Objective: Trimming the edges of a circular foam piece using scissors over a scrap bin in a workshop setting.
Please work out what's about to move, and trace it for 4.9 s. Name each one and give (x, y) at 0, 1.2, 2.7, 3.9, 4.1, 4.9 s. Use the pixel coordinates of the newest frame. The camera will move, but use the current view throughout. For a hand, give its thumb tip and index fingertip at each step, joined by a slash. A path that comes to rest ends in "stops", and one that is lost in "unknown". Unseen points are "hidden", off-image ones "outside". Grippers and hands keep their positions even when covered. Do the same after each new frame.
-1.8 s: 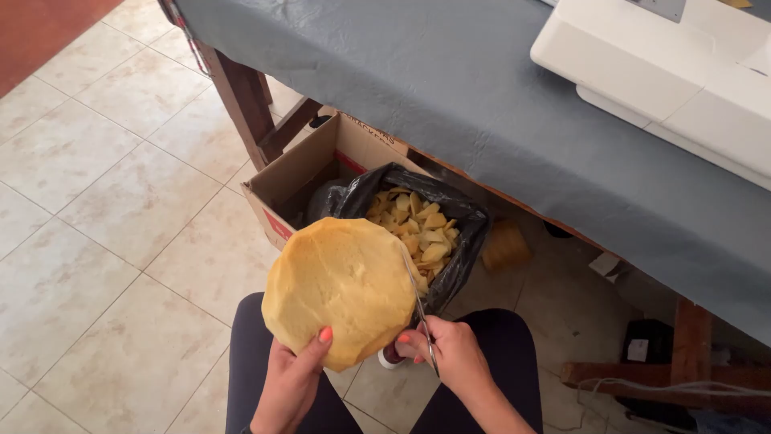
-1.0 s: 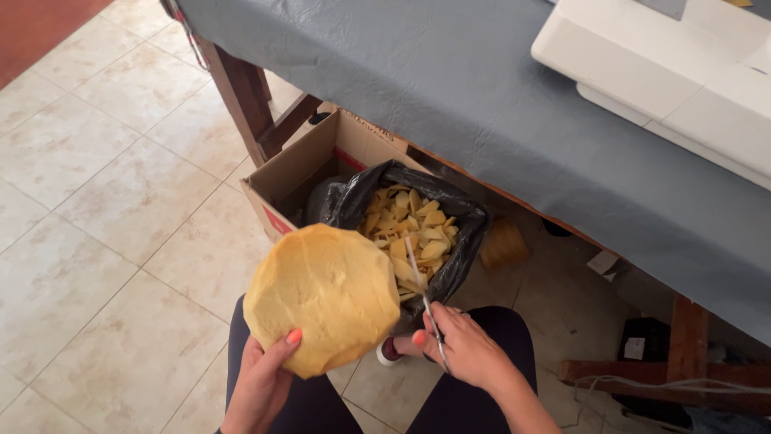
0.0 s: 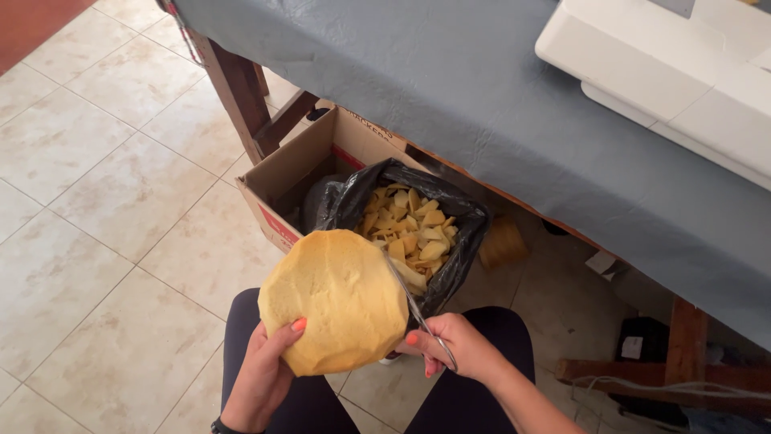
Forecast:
round yellow foam piece: (334, 303) (418, 347) (326, 327) (336, 328) (340, 325) (328, 328)
metal scissors: (416, 310) (509, 333) (437, 284) (435, 308) (438, 304) (451, 287)
left hand: (302, 322)/(315, 302) (312, 375)/(303, 321) (292, 335)/(296, 277) (292, 339)/(304, 288) (304, 339)/(307, 287) (289, 335)/(297, 284)
right hand: (405, 335)/(429, 367) (472, 353)/(452, 320) (434, 320)/(453, 326) (430, 340)/(443, 335) (428, 337)/(458, 326) (461, 318)/(473, 327)

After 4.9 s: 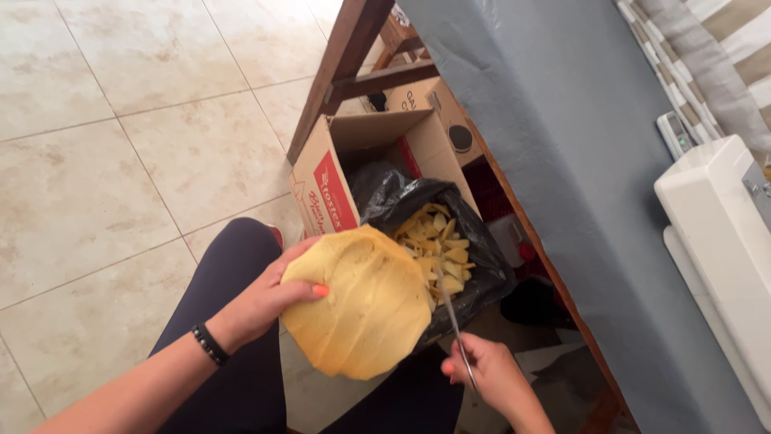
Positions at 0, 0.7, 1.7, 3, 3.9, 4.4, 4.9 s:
round yellow foam piece: (357, 303) (378, 316) (356, 315) (370, 285) (385, 300) (369, 295) (379, 307)
metal scissors: (453, 321) (446, 324) (477, 322) (429, 326) (436, 316) (463, 319) (432, 332)
left hand: (324, 290)/(342, 244) (354, 304)/(367, 259) (322, 299)/(343, 251) (340, 266)/(351, 234) (358, 286)/(374, 248) (336, 280)/(351, 232) (345, 295)/(365, 254)
right hand: (448, 353)/(456, 366) (426, 352)/(454, 366) (488, 355)/(473, 366) (405, 344)/(429, 367) (414, 343)/(454, 355) (457, 342)/(455, 352) (407, 369)/(443, 363)

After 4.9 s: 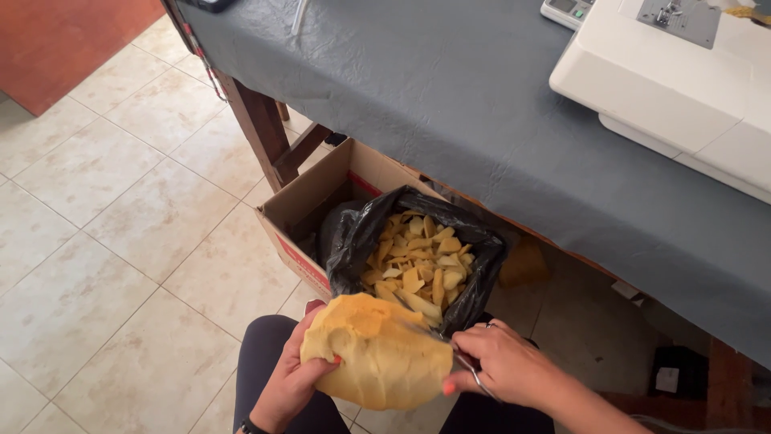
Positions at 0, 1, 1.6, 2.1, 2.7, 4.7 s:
round yellow foam piece: (376, 352) (383, 363) (384, 349) (398, 361) (393, 357) (548, 375)
metal scissors: (448, 344) (440, 340) (466, 317) (445, 320) (472, 311) (613, 423)
left hand: (336, 360)/(341, 311) (350, 364)/(355, 316) (350, 343)/(356, 296) (374, 352)/(377, 309) (362, 327)/(368, 297) (442, 323)/(457, 311)
right hand: (439, 392)/(474, 367) (433, 401)/(462, 355) (463, 354)/(491, 343) (438, 367)/(477, 342) (468, 342)/(497, 340) (564, 421)/(587, 394)

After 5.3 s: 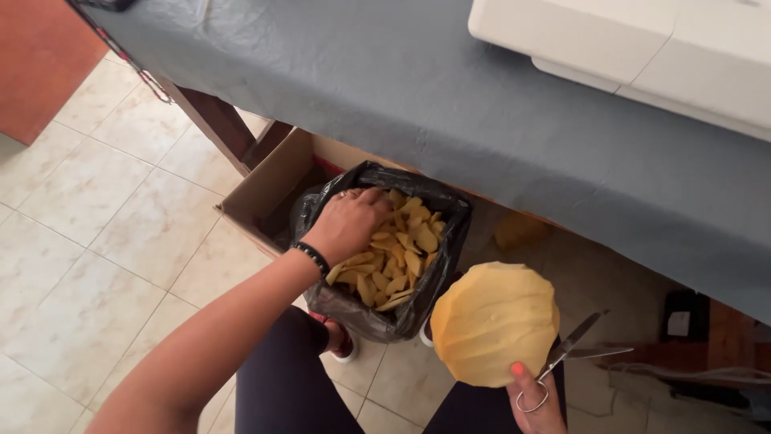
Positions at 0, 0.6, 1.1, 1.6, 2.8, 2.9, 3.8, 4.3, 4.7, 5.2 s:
round yellow foam piece: (495, 324) (490, 321) (467, 333) (437, 337) (333, 326) (332, 322) (327, 323) (316, 310) (319, 318) (313, 329)
metal scissors: (558, 354) (553, 351) (542, 356) (518, 348) (414, 313) (414, 310) (402, 323) (417, 301) (399, 316) (406, 309)
left hand: (380, 230)/(384, 222) (377, 297)/(399, 256) (384, 297)/(403, 242) (356, 305)/(396, 236) (283, 331)/(291, 283) (282, 324)/(293, 281) (278, 337)/(281, 295) (259, 322)/(271, 291) (271, 336)/(270, 305) (265, 344)/(271, 319)
right hand: (516, 364)/(518, 325) (513, 359)/(513, 325) (499, 372)/(495, 336) (486, 367)/(459, 331) (401, 348)/(434, 345) (401, 345)/(430, 350) (382, 363)/(419, 352) (414, 330)/(423, 342) (380, 362)/(422, 337) (396, 338)/(439, 340)

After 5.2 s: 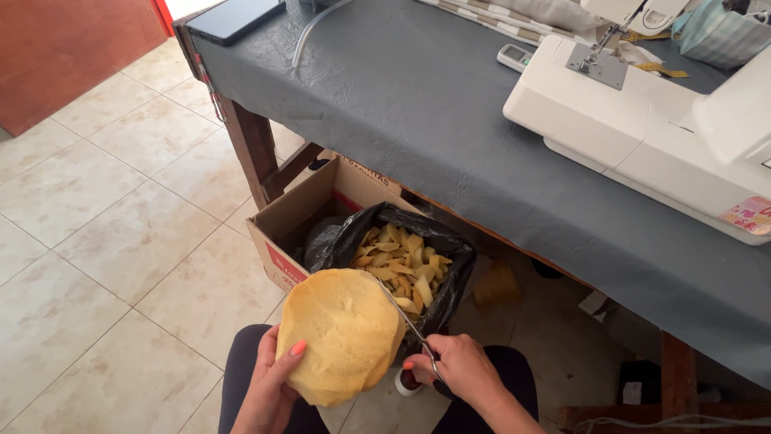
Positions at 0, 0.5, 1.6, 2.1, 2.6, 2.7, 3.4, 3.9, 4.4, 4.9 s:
round yellow foam piece: (340, 336) (332, 337) (330, 351) (335, 343) (322, 349) (323, 350) (350, 310) (356, 359) (341, 341) (318, 343)
metal scissors: (417, 333) (438, 326) (436, 339) (431, 319) (438, 322) (434, 324) (430, 306) (438, 306) (462, 305) (435, 336)
left hand: (299, 342)/(298, 324) (309, 354)/(292, 318) (297, 370)/(297, 328) (302, 359)/(302, 321) (284, 370)/(289, 325) (285, 370)/(290, 326) (345, 363)/(328, 319) (329, 365)/(327, 316) (317, 354)/(309, 309) (295, 358)/(286, 322)
right hand: (405, 360)/(446, 365) (420, 353)/(452, 352) (421, 367)/(444, 352) (422, 353)/(444, 364) (433, 352)/(451, 353) (434, 360)/(452, 348) (422, 351)/(415, 325) (438, 346)/(436, 321) (468, 344)/(472, 330) (439, 363)/(442, 378)

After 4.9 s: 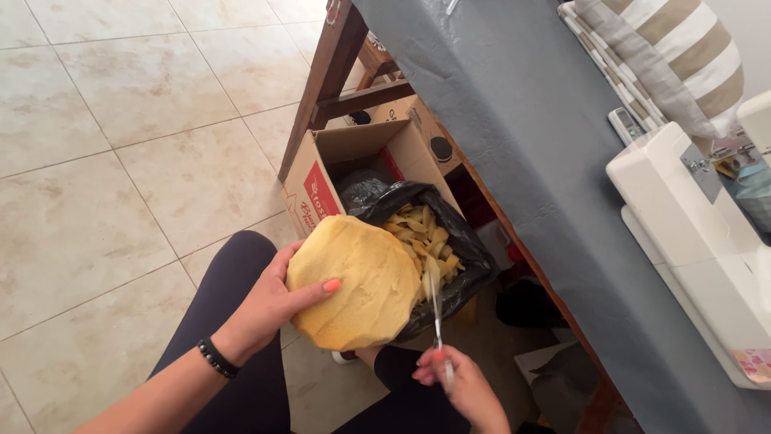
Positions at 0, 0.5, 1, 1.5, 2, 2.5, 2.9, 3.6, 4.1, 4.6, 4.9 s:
round yellow foam piece: (353, 283) (348, 283) (357, 298) (354, 289) (361, 301) (358, 291) (353, 288) (359, 296) (352, 289) (355, 286) (350, 282)
metal scissors: (437, 329) (444, 389) (422, 333) (427, 323) (427, 322) (422, 321) (439, 320) (424, 323) (431, 330) (417, 330) (422, 321)
left hand: (334, 286)/(324, 248) (333, 287)/(318, 248) (337, 303)/(332, 258) (338, 291)/(328, 256) (344, 304)/(341, 255) (344, 291)/(334, 252) (331, 290)/(326, 252) (337, 298)/(338, 258) (323, 291)/(323, 249) (331, 289)/(331, 251) (325, 283)/(323, 247)
right hand: (434, 355)/(422, 368) (434, 433)/(453, 425) (402, 361)/(419, 363) (411, 349)/(419, 362) (400, 354)/(435, 354) (402, 346)/(423, 365) (423, 348)/(432, 356) (403, 348)/(427, 362) (424, 350)/(417, 359) (399, 348)/(404, 365) (404, 345)/(407, 362)

